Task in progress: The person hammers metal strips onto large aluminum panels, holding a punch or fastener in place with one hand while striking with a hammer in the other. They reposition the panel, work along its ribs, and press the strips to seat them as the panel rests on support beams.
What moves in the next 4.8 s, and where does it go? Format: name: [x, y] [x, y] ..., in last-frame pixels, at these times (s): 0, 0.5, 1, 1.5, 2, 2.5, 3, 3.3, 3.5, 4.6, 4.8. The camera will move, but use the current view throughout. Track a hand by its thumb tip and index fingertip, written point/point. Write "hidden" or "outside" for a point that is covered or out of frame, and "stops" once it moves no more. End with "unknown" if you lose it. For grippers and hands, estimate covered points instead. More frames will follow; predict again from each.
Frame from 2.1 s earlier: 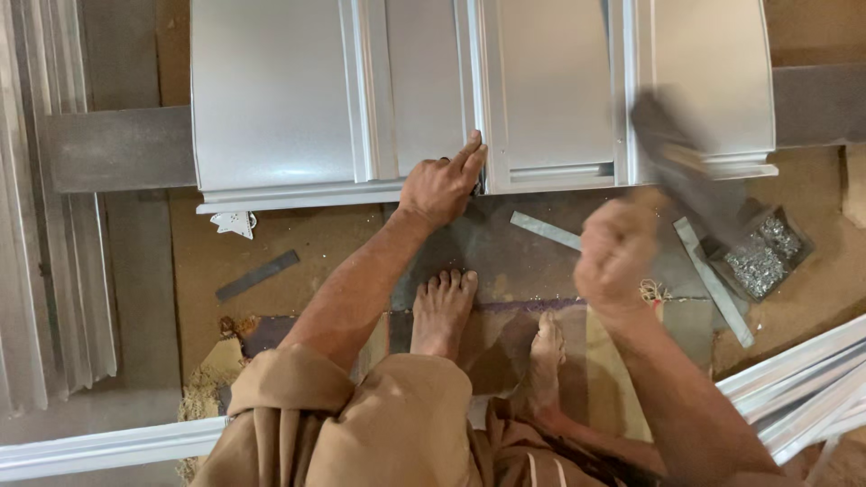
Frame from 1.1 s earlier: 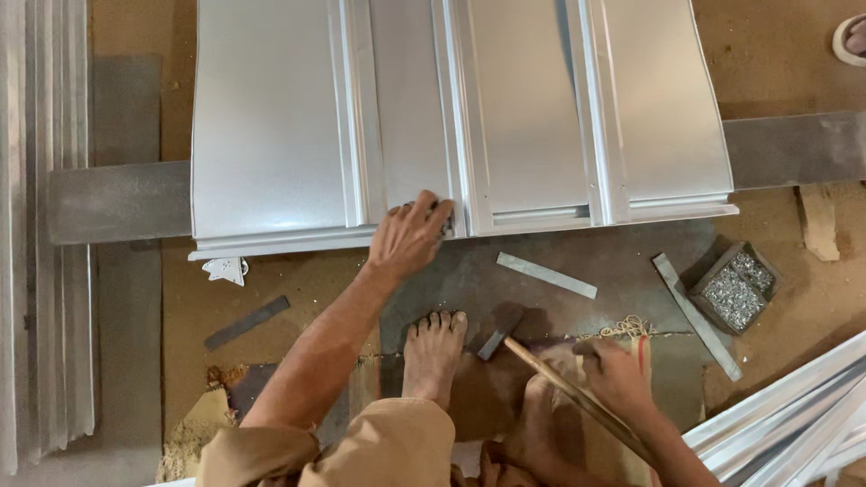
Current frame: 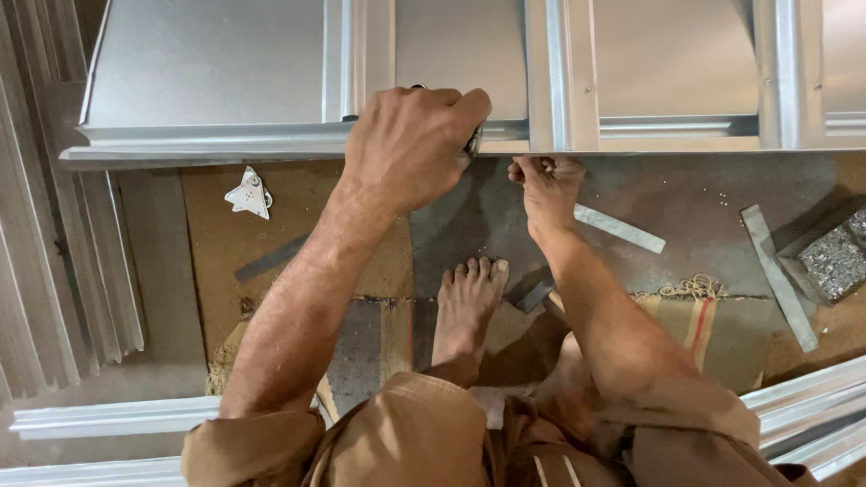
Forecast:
large ribbed aluminum panel: [480, 74] [517, 82] [535, 71] [532, 65] [532, 65] [532, 65] [532, 65] [532, 65] [532, 65] [580, 47] [653, 51]
hammer with wooden handle: [558, 303] [558, 303] [584, 320] [598, 178] [556, 165] [865, 120] [672, 135] outside [601, 195] [603, 340] [603, 340]
steel punch: [474, 141] [468, 171] [464, 156] [501, 17] [502, 28] [509, 115] [497, 107] [511, 115] [487, 99] hidden hidden
short flat silver metal strip: [618, 229] [618, 229] [618, 229] [618, 229] [618, 229] [618, 229] [618, 229] [618, 229] [618, 229] [601, 240] [668, 160]
left hand: [440, 133]/[457, 121] [440, 158]/[457, 155] [480, 172]/[459, 152] [514, 22]/[516, 2] [513, 32]/[514, 16] [518, 125]/[518, 100] [511, 120]/[501, 110] [514, 125]/[513, 101] [498, 101]/[496, 88] [360, 168]/[409, 127] [436, 166]/[478, 118]
right hand: [518, 150]/[520, 152] [567, 190]/[565, 201] [602, 348]/[613, 329] [599, 219]/[610, 202] [591, 206]/[602, 192] [712, 196]/[729, 177] [682, 198]/[705, 190] [732, 217]/[740, 201] [627, 260]/[649, 259] [619, 259]/[614, 248] [662, 202]/[664, 199]

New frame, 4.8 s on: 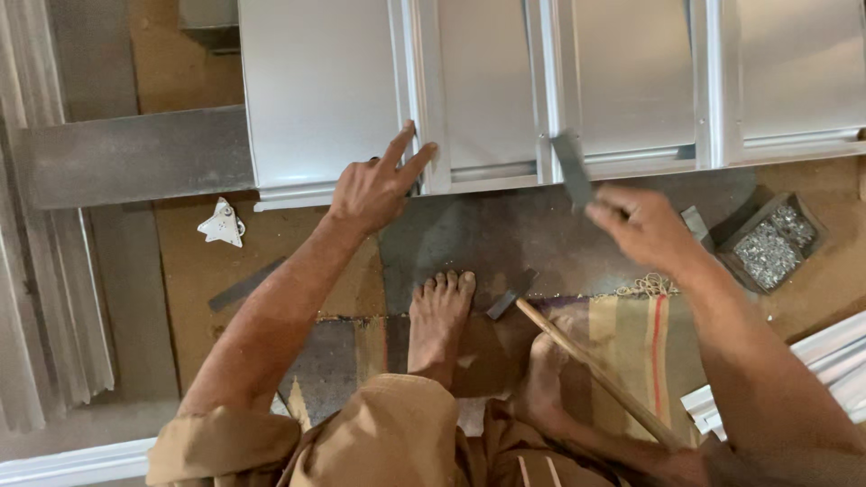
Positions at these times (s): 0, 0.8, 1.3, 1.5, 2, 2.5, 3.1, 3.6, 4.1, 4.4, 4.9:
large ribbed aluminum panel: [555, 88] [512, 94] [511, 87] [511, 87] [511, 87] [527, 99] [441, 105] [457, 103] [485, 113] stops
hammer with wooden handle: [568, 345] [568, 345] [568, 345] [568, 345] [568, 345] [568, 345] [568, 345] [568, 345] [538, 307] [496, 177] [476, 171]
short flat silver metal strip: [574, 172] [458, 126] [456, 126] [462, 127] [477, 205] [489, 246] stops
left hand: [398, 191]/[431, 148] [423, 201]/[425, 127] [419, 203]/[422, 127] [421, 205]/[422, 123] [386, 185]/[414, 133] [387, 190]/[415, 135] [381, 139]/[413, 80] [388, 173]/[418, 126] [392, 180]/[420, 134] stops
right hand: [592, 210]/[596, 208] [539, 126]/[540, 127] [538, 129]/[538, 125] [540, 131]/[540, 127] [553, 211]/[549, 195] [516, 249]/[517, 249] [444, 156]/[449, 159] [492, 216]/[496, 207] [559, 333]/[570, 332] [515, 227]/[540, 237] [509, 212]/[538, 223]

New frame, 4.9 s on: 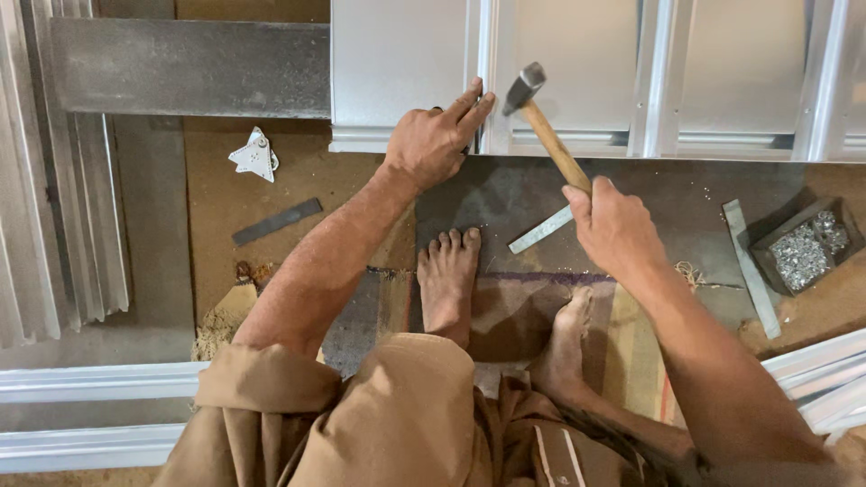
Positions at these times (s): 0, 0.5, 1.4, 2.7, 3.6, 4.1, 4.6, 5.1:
large ribbed aluminum panel: [622, 76] [622, 76] [622, 76] [547, 49] [534, 54] [575, 58] outside [622, 72]
hammer with wooden handle: [548, 138] [553, 124] [778, 170] [576, 297] stops
steel punch: hidden hidden hidden [434, 99] [441, 95] [428, 147] outside outside
short flat silver metal strip: [547, 227] [547, 227] [547, 227] [547, 227] [547, 227] [547, 227] [543, 174] outside
left hand: [450, 145]/[489, 97] [448, 146]/[485, 96] [450, 139]/[483, 93] [417, 96]/[427, 64] [418, 99]/[423, 71] [416, 144]/[422, 127] outside outside
right hand: [575, 184]/[600, 200] [576, 179]/[604, 192] [637, 163]/[626, 169] [508, 161]/[498, 160] [492, 121]/[501, 120] [581, 210]/[582, 179] [574, 220]/[587, 219] outside

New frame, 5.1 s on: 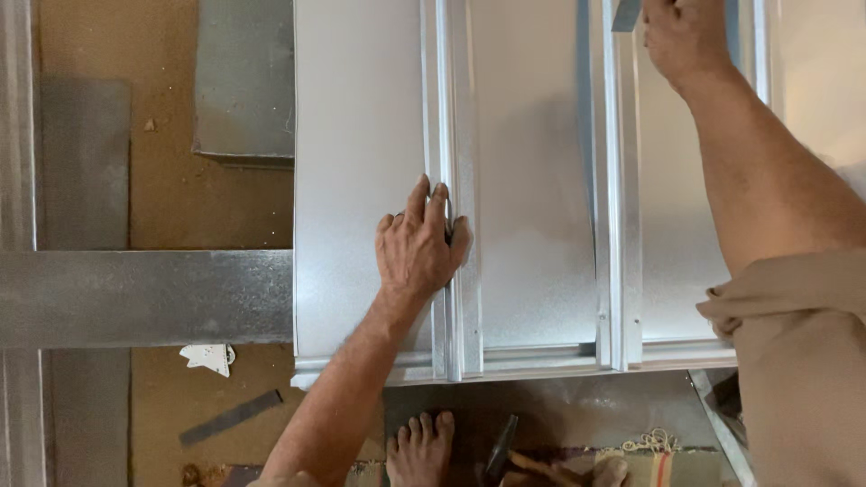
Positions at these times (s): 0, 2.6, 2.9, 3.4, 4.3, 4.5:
hammer with wooden handle: [539, 467] [512, 365] [510, 370] [507, 370] [665, 482] [520, 426]
steel punch: [448, 223] [463, 256] [463, 257] [454, 256] [444, 388] [436, 388]
short flat silver metal strip: [626, 15] [540, 438] stops
left hand: [459, 222]/[438, 187] [470, 250]/[459, 251] [470, 253]/[456, 250] [465, 252]/[442, 236] [462, 404]/[461, 383] [459, 402]/[455, 379]
right hand: outside/[659, 11] [531, 462]/[548, 451] [532, 465]/[551, 455] [528, 457]/[546, 442] outside outside

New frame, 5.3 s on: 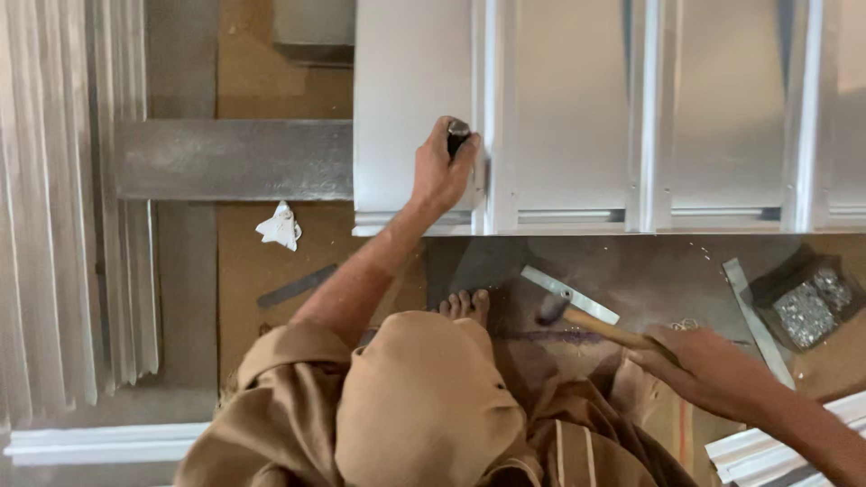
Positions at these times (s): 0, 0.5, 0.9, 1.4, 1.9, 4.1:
large ribbed aluminum panel: [622, 115] [649, 80] [660, 81] [671, 20] [688, 14] outside
hammer with wooden handle: [602, 329] [624, 372] stops
steel punch: [457, 137] [628, 225] [624, 228] [625, 229] [633, 224] hidden
left hand: [478, 137]/[466, 140] [636, 240]/[626, 211] [633, 240]/[624, 216] [631, 239]/[619, 219] [638, 237]/[628, 217] [682, 182]/[671, 164]
right hand: [631, 354]/[647, 348] [708, 348]/[708, 352] [809, 315]/[831, 313] [847, 314]/[844, 311] outside [844, 280]/[821, 274]

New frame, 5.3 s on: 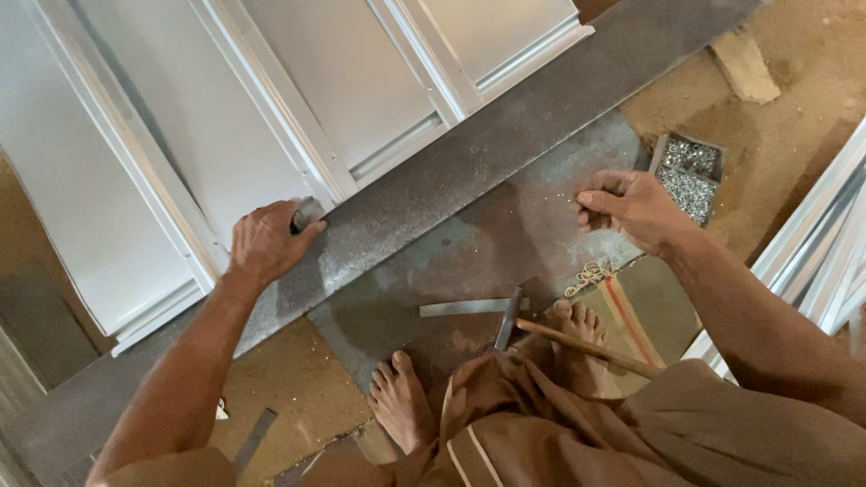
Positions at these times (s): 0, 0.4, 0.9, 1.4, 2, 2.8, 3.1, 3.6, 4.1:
large ribbed aluminum panel: [264, 108] [264, 106] [278, 109] [281, 121] stops
hammer with wooden handle: [571, 342] [571, 342] [571, 342] [571, 342] [554, 331] [564, 94] [677, 10] outside [549, 247]
steel punch: [306, 215] [373, 154] [383, 147] [383, 147] [381, 73] [472, 80] [460, 59] [461, 62] [433, 60]
left hand: [326, 225]/[303, 209] [395, 164]/[370, 158] [404, 143]/[386, 141] [405, 144]/[384, 142] [410, 71]/[394, 83] [475, 95]/[467, 67] [472, 79]/[458, 66] [471, 79]/[459, 60] [448, 71]/[429, 58]
right hand: [585, 195]/[579, 197] [499, 125]/[509, 119] [488, 105]/[489, 101] [482, 101]/[485, 89] [591, 349]/[604, 338] [583, 144]/[612, 149] [629, 130]/[649, 137] [623, 120]/[639, 120] [577, 276]/[590, 287]

